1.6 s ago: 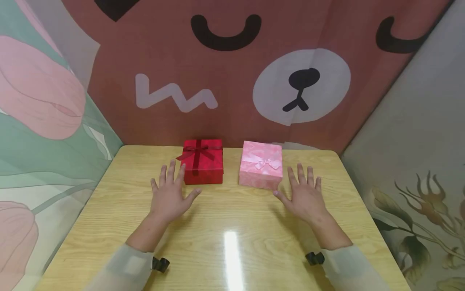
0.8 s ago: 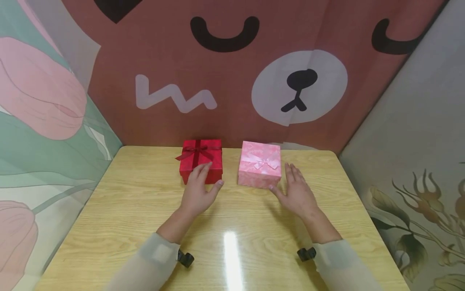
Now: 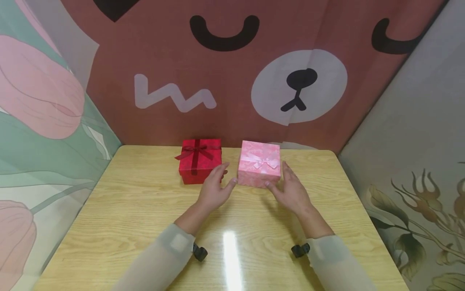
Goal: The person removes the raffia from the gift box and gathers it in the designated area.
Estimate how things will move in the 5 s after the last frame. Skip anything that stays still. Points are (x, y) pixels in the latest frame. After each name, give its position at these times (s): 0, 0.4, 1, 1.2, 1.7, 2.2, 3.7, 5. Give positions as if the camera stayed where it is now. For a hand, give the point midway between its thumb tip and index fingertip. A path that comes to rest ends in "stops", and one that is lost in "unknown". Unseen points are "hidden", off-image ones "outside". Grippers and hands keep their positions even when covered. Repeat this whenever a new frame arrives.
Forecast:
pink gift box lid with bow: (260, 159) (260, 159) (260, 159) (260, 158) (260, 158) (259, 159) (253, 170) (247, 183)
pink gift box base: (258, 181) (258, 181) (257, 181) (256, 181) (256, 181) (256, 182) (250, 194) (247, 207)
left hand: (235, 171) (239, 171) (244, 168) (245, 167) (243, 165) (243, 167) (235, 181) (230, 197)
right hand: (278, 171) (277, 169) (276, 167) (275, 167) (277, 167) (276, 168) (270, 180) (266, 192)

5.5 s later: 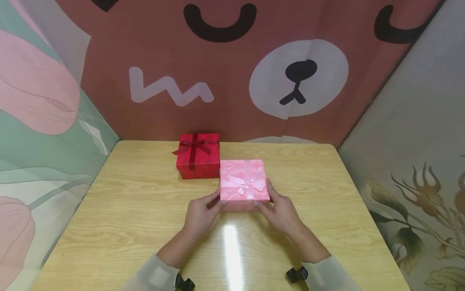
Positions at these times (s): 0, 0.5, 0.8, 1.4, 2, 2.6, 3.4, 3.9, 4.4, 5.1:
pink gift box lid with bow: (243, 180) (244, 180) (244, 180) (245, 180) (245, 174) (237, 170) (221, 168) (209, 169) (191, 172) (170, 175)
pink gift box base: (242, 207) (242, 207) (242, 207) (244, 187) stops
left hand: (226, 195) (226, 195) (226, 195) (227, 194) (225, 189) (215, 186) (198, 182) (187, 182) (169, 183) (147, 185)
right hand: (263, 190) (263, 190) (263, 190) (264, 189) (264, 184) (257, 183) (243, 179) (234, 181) (219, 184) (199, 188)

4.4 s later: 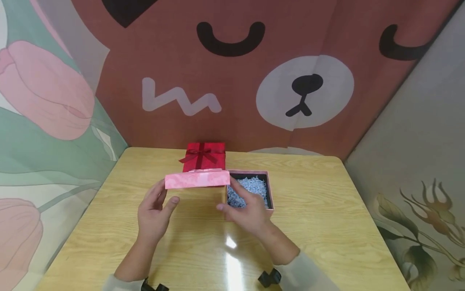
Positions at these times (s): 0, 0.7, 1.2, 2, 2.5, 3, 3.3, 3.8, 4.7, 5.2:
pink gift box lid with bow: (198, 179) (176, 181) (165, 185) (158, 192) (160, 192) (157, 195) (157, 197) (159, 197) (157, 194) (157, 193)
left hand: (175, 189) (154, 190) (139, 195) (132, 196) (140, 204) (140, 207) (142, 207) (144, 204) (142, 202) (140, 200)
right hand: (225, 191) (204, 195) (191, 200) (179, 206) (179, 201) (175, 206) (177, 205) (177, 204) (176, 203) (177, 200)

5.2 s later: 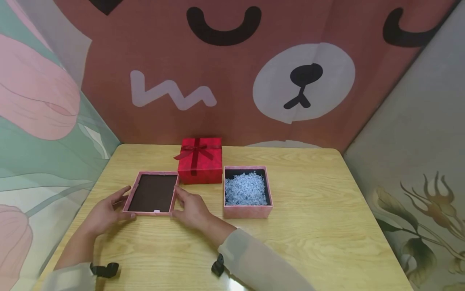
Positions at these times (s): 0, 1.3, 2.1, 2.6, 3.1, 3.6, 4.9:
bunch of light blue raffia: (245, 189) (245, 189) (245, 189) (245, 189) (245, 189) (234, 189) (231, 191)
left hand: (135, 200) (157, 190) (193, 191) (216, 193) (229, 193) stops
right hand: (173, 199) (192, 192) (224, 181) (238, 180) (239, 180) (235, 183) (229, 192)

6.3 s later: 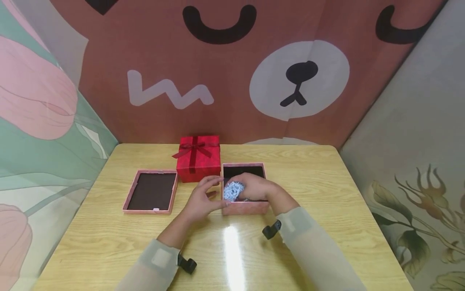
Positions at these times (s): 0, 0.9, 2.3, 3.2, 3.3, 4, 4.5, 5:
bunch of light blue raffia: (234, 191) (245, 181) (287, 174) (298, 187) (298, 188) (302, 186) (291, 182) (291, 182)
right hand: (232, 195) (245, 176) (290, 167) (303, 178) (303, 178) (305, 176) (305, 172) (295, 172)

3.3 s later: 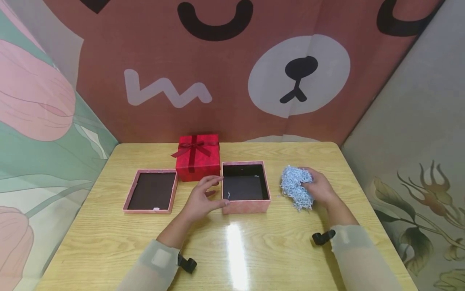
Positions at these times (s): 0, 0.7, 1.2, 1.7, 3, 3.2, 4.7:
pink gift box base: (246, 188) (246, 188) (246, 188) (246, 188) (250, 177) (250, 174) (250, 148)
bunch of light blue raffia: (296, 187) (300, 186) (287, 182) stops
left hand: (228, 190) (228, 190) (228, 190) (228, 190) (234, 179) (235, 175) (236, 146)
right hand: (303, 176) (306, 173) (306, 170) (295, 169) (266, 177) (266, 174) (264, 147)

